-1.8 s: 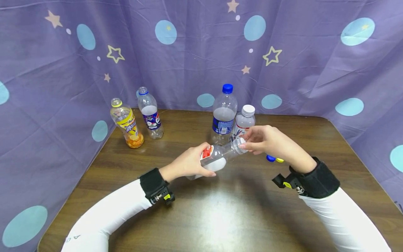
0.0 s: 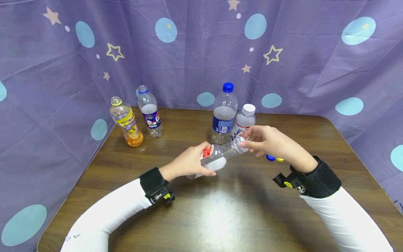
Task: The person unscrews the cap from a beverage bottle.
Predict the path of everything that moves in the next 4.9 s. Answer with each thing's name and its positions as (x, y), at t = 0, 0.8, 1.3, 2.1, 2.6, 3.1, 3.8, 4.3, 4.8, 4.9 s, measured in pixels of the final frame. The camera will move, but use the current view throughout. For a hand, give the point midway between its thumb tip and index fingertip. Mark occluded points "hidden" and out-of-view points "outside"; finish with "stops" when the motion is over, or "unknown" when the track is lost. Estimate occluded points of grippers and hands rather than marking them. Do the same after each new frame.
white bottle cap: (243, 143) (244, 142) (243, 141) (243, 141) (243, 141) (242, 143) (292, 115) (294, 155) (290, 157) (290, 157)
right hand: (246, 143) (245, 140) (245, 143) (246, 143) (244, 140) (246, 143) (295, 119) (298, 156) (294, 161) (294, 160)

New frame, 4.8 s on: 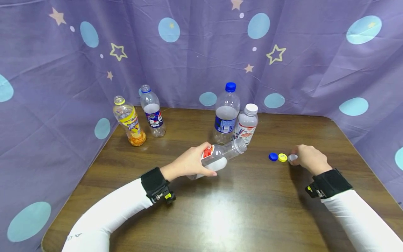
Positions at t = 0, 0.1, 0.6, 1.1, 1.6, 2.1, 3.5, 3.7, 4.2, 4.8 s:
clear bottle with red and white label: (218, 157) (218, 157) (217, 157) (208, 153) (185, 101) (185, 108) stops
left hand: (218, 163) (218, 164) (218, 163) (209, 158) (191, 102) (191, 109) (201, 162) stops
right hand: (297, 162) (297, 160) (282, 133) (260, 181) (265, 179) (268, 181) (263, 172) (266, 158) (268, 139) (267, 156)

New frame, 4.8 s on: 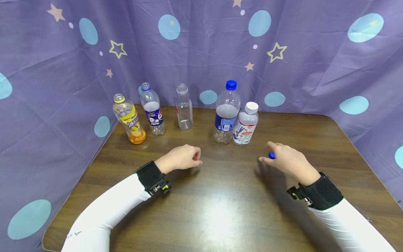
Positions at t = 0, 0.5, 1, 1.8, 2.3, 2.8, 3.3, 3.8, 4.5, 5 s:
large clear bottle with blue label: (226, 115) (226, 115) (226, 115) (222, 115) (210, 126) (214, 142) (221, 147) (219, 147) (221, 152) (221, 148)
blue bottle cap: (231, 85) (231, 85) (231, 85) (228, 83) (223, 86) (233, 109) (245, 120) (247, 122) (249, 129) (250, 123)
left hand: (203, 163) (205, 162) (219, 124) (226, 120) (214, 130) (216, 149) (220, 154) (218, 156) (219, 160) (220, 155)
right hand: (267, 155) (274, 164) (274, 165) (272, 164) (269, 163) (267, 161) (256, 115) (246, 123) (253, 130) (252, 124)

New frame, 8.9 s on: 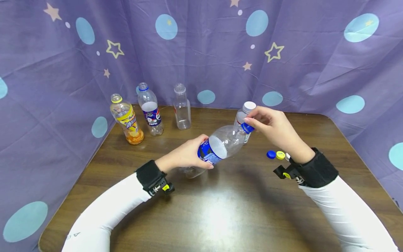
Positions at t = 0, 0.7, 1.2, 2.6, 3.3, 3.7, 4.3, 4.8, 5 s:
right hand: (250, 120) (250, 128) (248, 124) (249, 123) (248, 127) (251, 125) (250, 129) (250, 126) (253, 129)

